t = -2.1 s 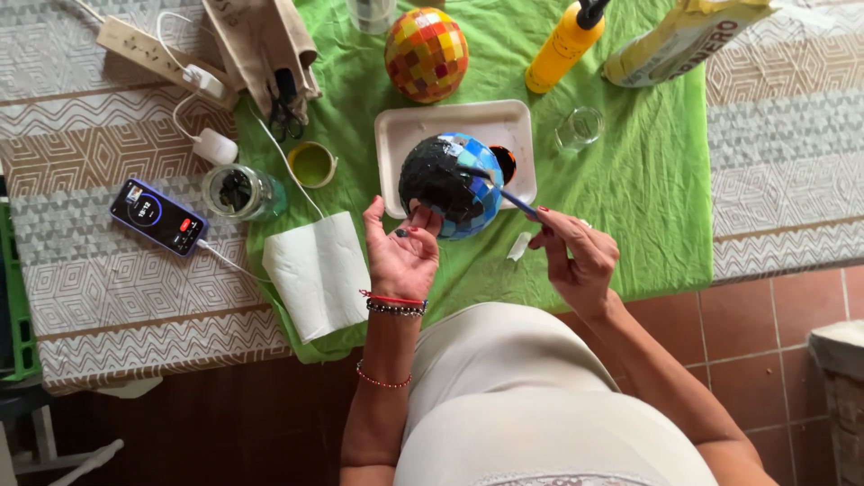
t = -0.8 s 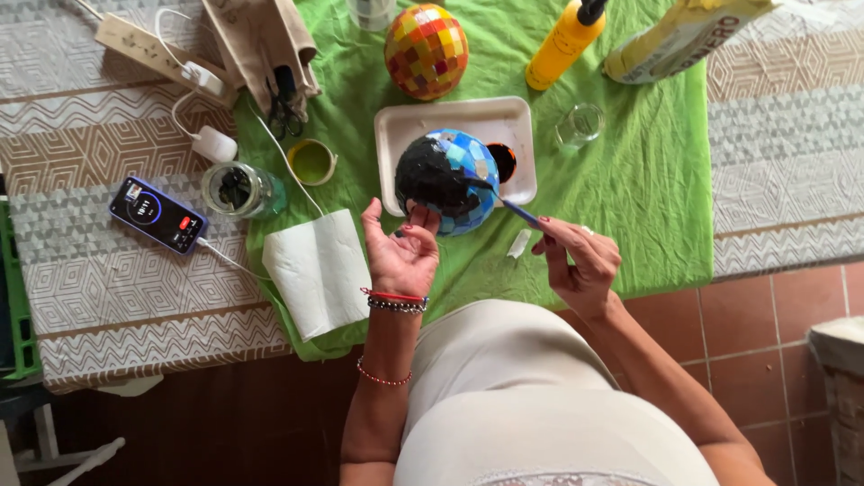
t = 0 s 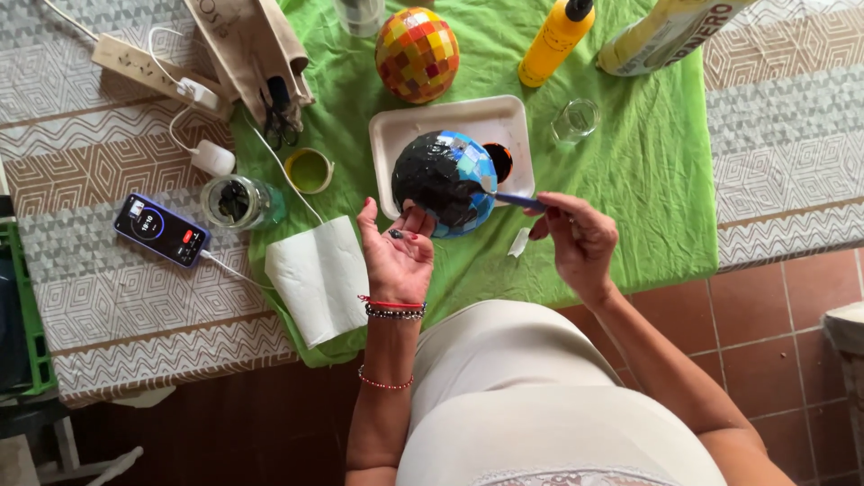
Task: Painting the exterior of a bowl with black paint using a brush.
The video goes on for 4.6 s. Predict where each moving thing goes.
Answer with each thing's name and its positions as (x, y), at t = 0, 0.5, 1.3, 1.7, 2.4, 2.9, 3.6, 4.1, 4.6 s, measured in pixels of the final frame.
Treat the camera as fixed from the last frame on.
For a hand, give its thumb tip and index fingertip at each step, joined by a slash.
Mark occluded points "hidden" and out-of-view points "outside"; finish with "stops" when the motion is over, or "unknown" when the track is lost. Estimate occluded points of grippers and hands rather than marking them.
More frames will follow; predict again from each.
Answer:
blue mosaic round bowl with black coating: (444, 184) (443, 188) (427, 192) (431, 189) (444, 178) (460, 184) (457, 180) stops
blue-handled spoon: (508, 198) (538, 157) (511, 181) (512, 181) (551, 166) (520, 193) (525, 191) (524, 192) (516, 181)
left hand: (368, 196)/(408, 205) (368, 195)/(408, 204) (361, 203)/(392, 214) (362, 202)/(393, 216) (368, 201)/(400, 212) (385, 207)/(418, 218) (382, 206)/(414, 218) (383, 211)/(411, 221) (384, 210)/(409, 227)
right hand: (549, 207)/(539, 197) (578, 177)/(576, 160) (523, 188)/(516, 184) (534, 185)/(528, 179) (591, 185)/(586, 175) (557, 216)/(553, 202) (568, 215)/(560, 204) (566, 216)/(557, 203) (557, 200)/(545, 187)

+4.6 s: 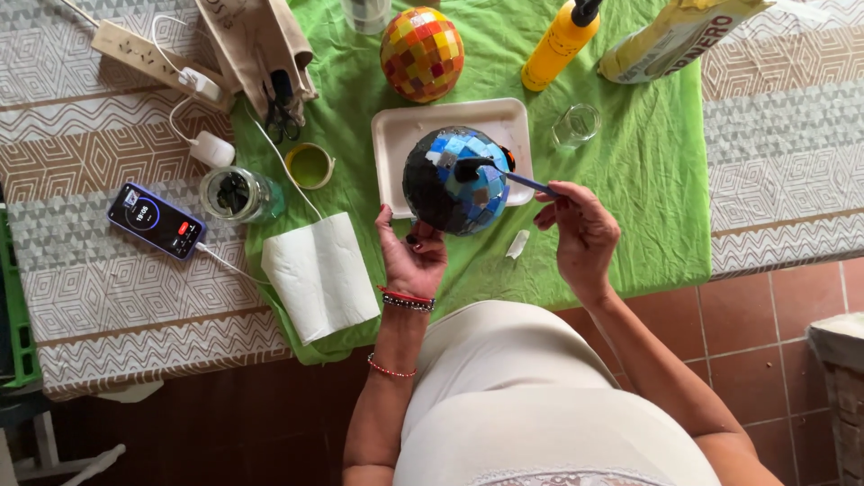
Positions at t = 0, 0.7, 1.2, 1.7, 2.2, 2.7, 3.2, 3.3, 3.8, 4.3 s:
blue mosaic round bowl with black coating: (456, 180) (440, 174) (441, 174) (442, 174) (438, 175) (421, 178) (423, 177) (424, 178) (430, 175) (444, 174)
blue-handled spoon: (521, 180) (519, 194) (527, 188) (527, 189) (541, 172) (512, 166) (515, 182) (513, 180) (539, 169) (516, 175)
left hand: (387, 206)/(411, 224) (383, 205)/(409, 211) (386, 206)/(410, 212) (386, 206)/(410, 212) (384, 207)/(408, 213) (371, 210)/(395, 214) (373, 210)/(397, 213) (375, 211)/(398, 215) (385, 209)/(407, 213) (400, 212)/(423, 213)
right hand: (561, 200)/(550, 186) (560, 209)/(551, 197) (560, 200)/(552, 191) (563, 200)/(557, 189) (573, 188)/(566, 180) (530, 184)/(517, 172) (539, 185)/(530, 177) (540, 186)/(532, 178) (577, 182)/(569, 172) (557, 190)/(549, 175)

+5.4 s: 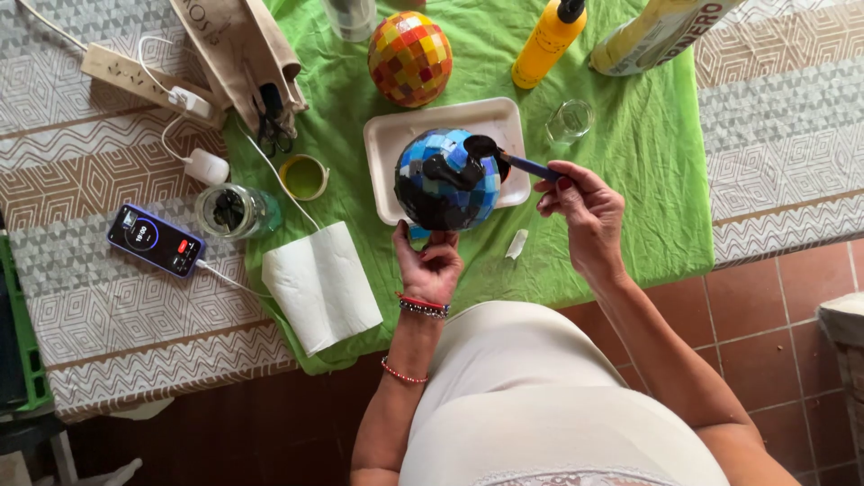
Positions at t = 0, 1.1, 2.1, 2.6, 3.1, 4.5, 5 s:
blue-handled spoon: (520, 163) (515, 167) (516, 191) (519, 194) (518, 194) (508, 188) (486, 215)
right hand: (564, 179)/(554, 166) (557, 182)/(549, 167) (552, 217)/(539, 202) (553, 220)/(541, 208) (547, 228)/(539, 212) (541, 217)/(531, 200) (530, 239)/(514, 228)

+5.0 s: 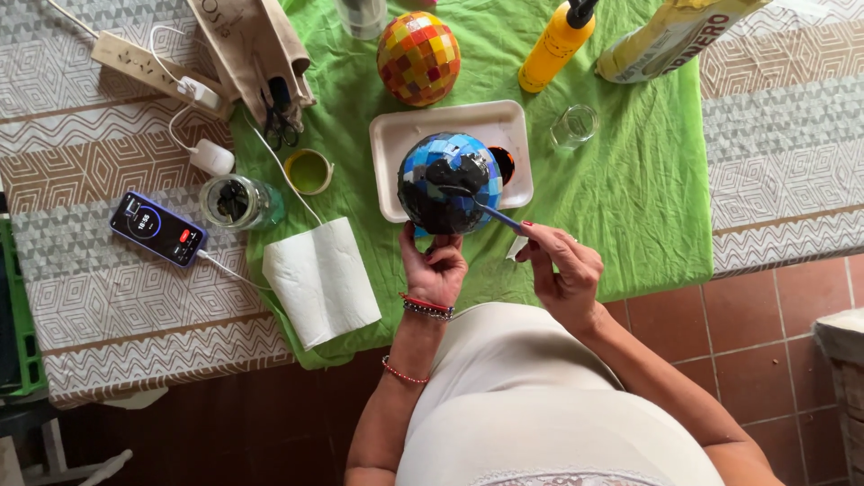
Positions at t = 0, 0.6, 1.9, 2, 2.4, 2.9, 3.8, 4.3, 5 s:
blue mosaic round bowl with black coating: (450, 184) (452, 185) (447, 186) (447, 187) (446, 187) (442, 186) (431, 184) (433, 182) (443, 188)
blue-handled spoon: (493, 212) (509, 194) (509, 190) (505, 193) (510, 204) (509, 192) (508, 199) (495, 216) (488, 194)
right hand: (535, 238)/(520, 226) (547, 219)/(537, 204) (549, 211)/(536, 198) (543, 213)/(528, 200) (561, 219)/(544, 211) (554, 214)/(538, 202) (543, 231)/(533, 214) (534, 246)/(521, 235) (532, 213)/(512, 207)

